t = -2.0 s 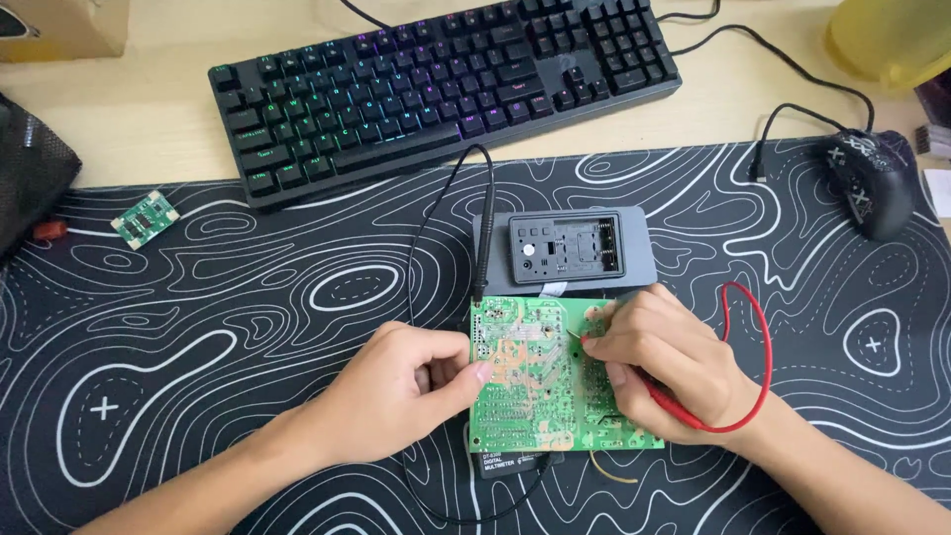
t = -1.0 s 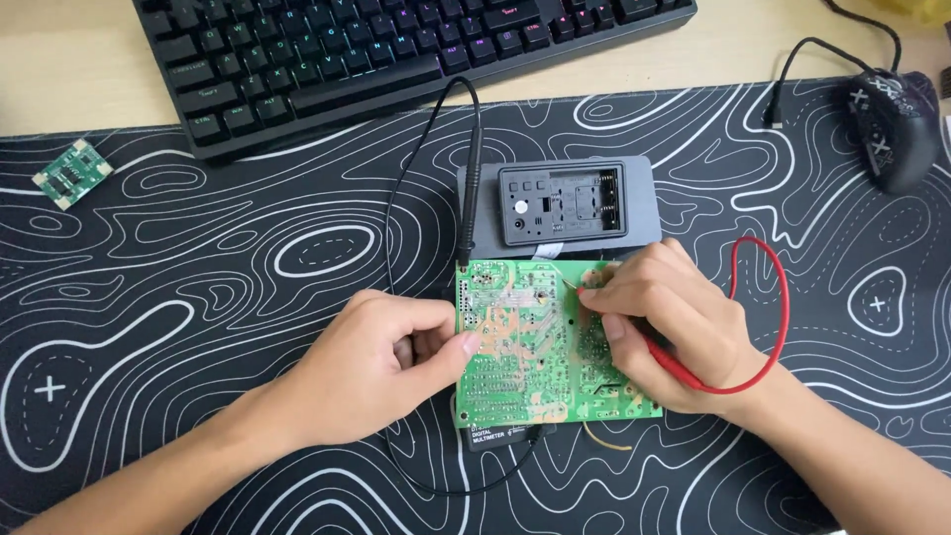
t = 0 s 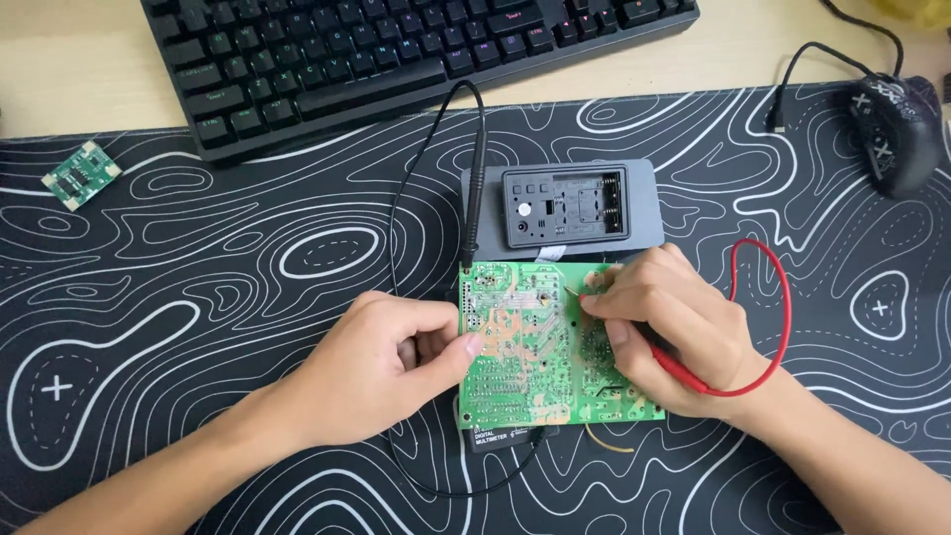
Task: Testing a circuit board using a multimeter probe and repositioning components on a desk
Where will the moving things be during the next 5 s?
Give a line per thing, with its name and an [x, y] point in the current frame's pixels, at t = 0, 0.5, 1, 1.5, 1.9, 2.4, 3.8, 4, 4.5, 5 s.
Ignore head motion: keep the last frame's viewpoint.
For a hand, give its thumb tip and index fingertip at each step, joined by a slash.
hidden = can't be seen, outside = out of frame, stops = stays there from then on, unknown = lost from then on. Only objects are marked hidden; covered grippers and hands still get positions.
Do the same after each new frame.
red multimeter probe: [639, 340] [642, 346] [643, 352] [622, 378] [588, 411] [487, 366] [476, 367] [477, 366] [478, 373] [479, 384]
left hand: [483, 346]/[430, 386] [481, 345]/[431, 385] [481, 344]/[427, 382] [556, 409]/[520, 385] [603, 459]/[590, 450] [506, 378]/[505, 356] [493, 381]/[493, 364] [494, 379]/[497, 358] [492, 384]/[499, 365] [497, 399]/[504, 383]
right hand: [618, 312]/[594, 315] [617, 320]/[596, 319] [621, 322]/[596, 325] [574, 389]/[575, 360] [579, 448]/[561, 353] [851, 126]/[894, 59] [861, 148]/[893, 102] [859, 148]/[886, 104] [859, 147]/[891, 102] [861, 144]/[894, 99]

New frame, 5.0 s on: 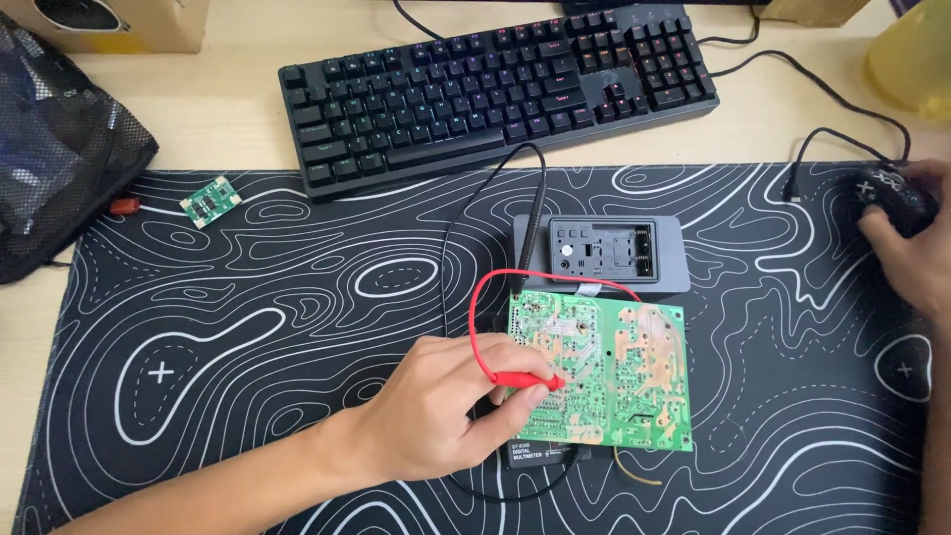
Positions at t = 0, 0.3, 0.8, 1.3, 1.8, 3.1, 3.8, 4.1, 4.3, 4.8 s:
red multimeter probe: [526, 380] [524, 371] [523, 369] [522, 367] [524, 369] [517, 373] [508, 369] [514, 375] [518, 374] [525, 375]
left hand: [541, 394]/[547, 380] [533, 379]/[544, 369] [536, 380]/[543, 367] [533, 378]/[542, 364] [532, 380]/[545, 367] [528, 380]/[541, 358] [520, 377]/[534, 362] [527, 384]/[538, 371] [529, 384]/[540, 368] [536, 384]/[547, 363]
right hand: [875, 213]/[902, 174] [875, 214]/[899, 175] [872, 218]/[891, 180] [872, 218]/[885, 182] [872, 218]/[891, 180] [884, 209]/[903, 176] [881, 214]/[921, 169] [881, 210]/[914, 169] [879, 213]/[913, 169] [875, 209]/[906, 166]

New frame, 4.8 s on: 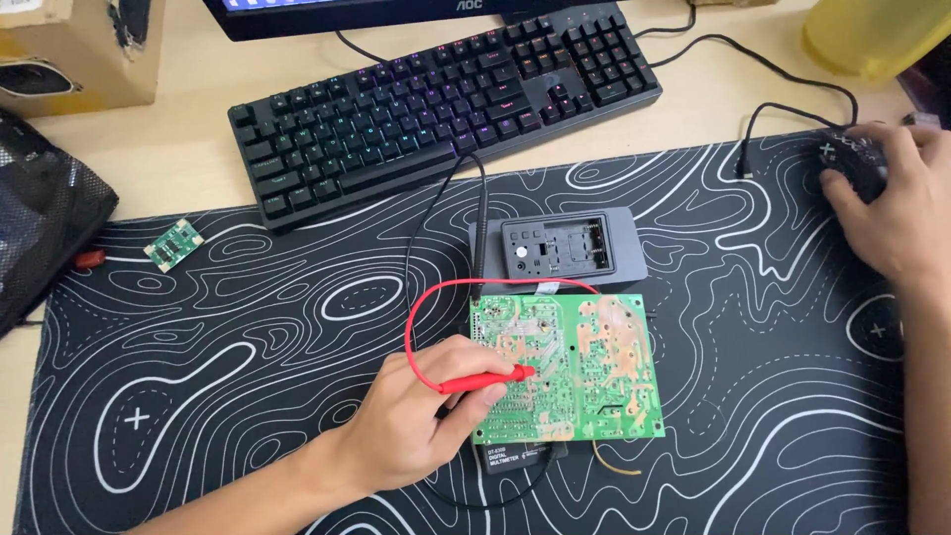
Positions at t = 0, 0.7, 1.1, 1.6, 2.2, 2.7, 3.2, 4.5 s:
red multimeter probe: [486, 380] [491, 380] [484, 371] [556, 391] [636, 332] [627, 307] [626, 319] [605, 347]
black multimeter probe: [480, 242] [480, 242] [480, 242] [480, 242] [480, 242] [478, 236] [468, 247] [424, 268]
left hand: [497, 389]/[506, 367] [501, 390]/[510, 367] [494, 381]/[502, 367] [561, 389]/[553, 376] [480, 356]/[476, 374] [481, 294]/[446, 354] [468, 310]/[429, 366] [475, 300]/[427, 348]
right hand: [832, 176]/[854, 131] [827, 175]/[851, 135] [826, 166]/[844, 130] [686, 332]/[664, 275] [629, 340]/[613, 336] [631, 303]/[618, 296] [628, 325]/[614, 308] [602, 355]/[577, 329]

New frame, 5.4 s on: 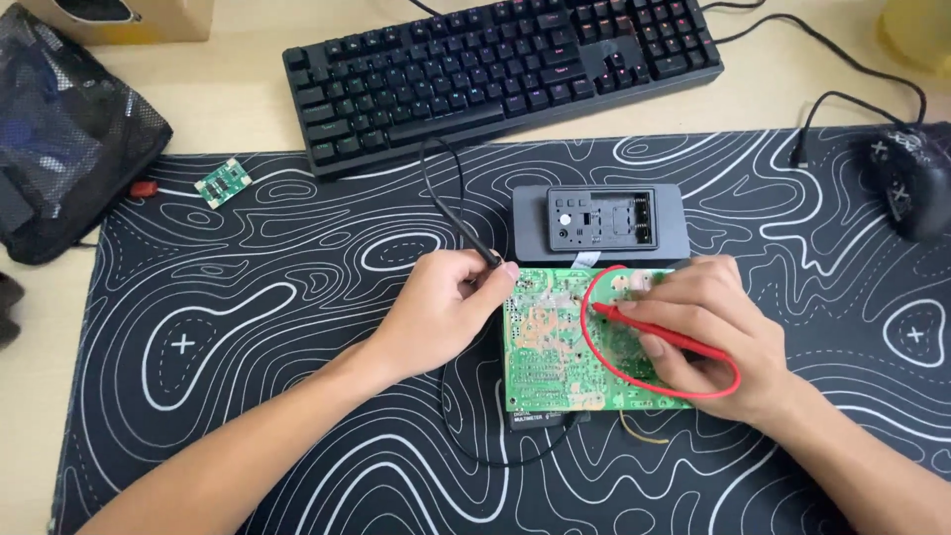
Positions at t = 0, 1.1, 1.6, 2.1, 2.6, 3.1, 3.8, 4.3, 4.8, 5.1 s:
red multimeter probe: [652, 330] [663, 327] [673, 317] [671, 332] [645, 364] [629, 364] [616, 365] [609, 368] [620, 366] [624, 364]
right hand: [646, 331]/[630, 310] [655, 326]/[641, 308] [656, 317]/[641, 310] [657, 332]/[642, 311] [637, 342]/[625, 334] [620, 353]/[617, 344] [616, 353]/[632, 380] [599, 362]/[620, 383] [617, 354]/[646, 391] [614, 366]/[622, 362]

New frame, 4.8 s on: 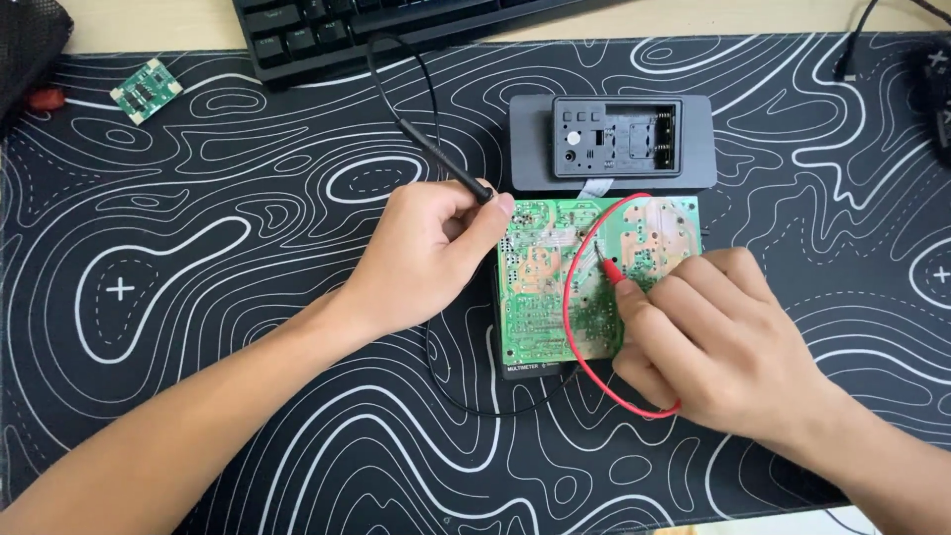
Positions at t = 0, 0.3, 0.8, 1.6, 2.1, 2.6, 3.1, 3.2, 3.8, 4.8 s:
red multimeter probe: [636, 309] [640, 307] [637, 310] [642, 297] [642, 308] [637, 316] [851, 135] [861, 124] [711, 241] [672, 279]
black multimeter probe: [449, 163] [448, 159] [450, 157] [458, 144] [541, 125] stops
left hand: [509, 201]/[445, 257] [509, 197]/[447, 251] [510, 197]/[449, 251] [519, 198]/[482, 280] [623, 387]/[575, 350] [646, 392]/[580, 386] [565, 277]/[554, 247] [558, 283]/[554, 247] [562, 364]/[563, 249] [577, 406]/[592, 261]
right hand: [633, 296]/[664, 337] [629, 310]/[637, 305] [630, 300]/[644, 318] [644, 291]/[639, 297] [645, 295]/[646, 312] [620, 322]/[611, 286] [838, 130]/[827, 144] [859, 101]/[860, 157] [704, 244]/[690, 227] [645, 289]/[646, 247]

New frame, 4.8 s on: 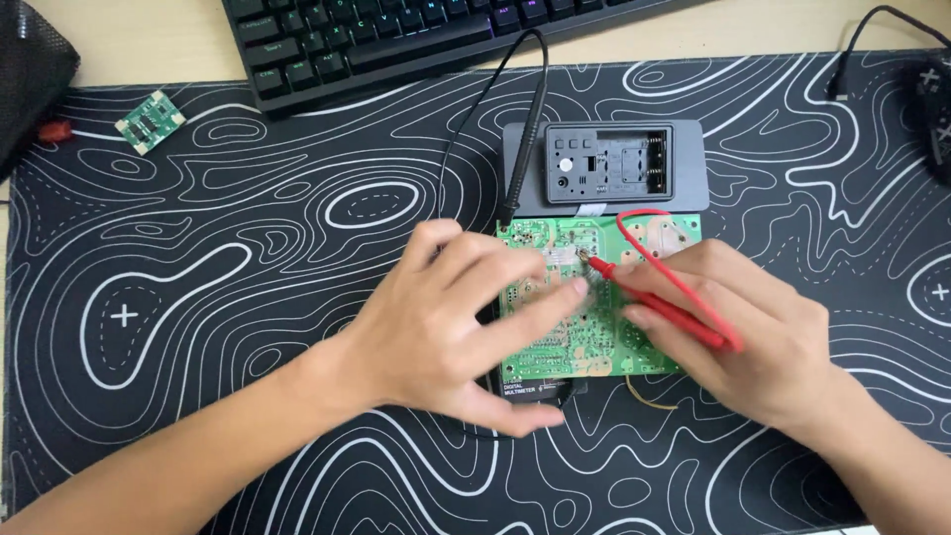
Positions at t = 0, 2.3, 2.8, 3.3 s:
red multimeter probe: [654, 303] [556, 290] [556, 286] [570, 271]
left hand: [560, 431]/[573, 286] [562, 286]/[562, 281] [566, 293]/[566, 282] [583, 288]/[576, 273]

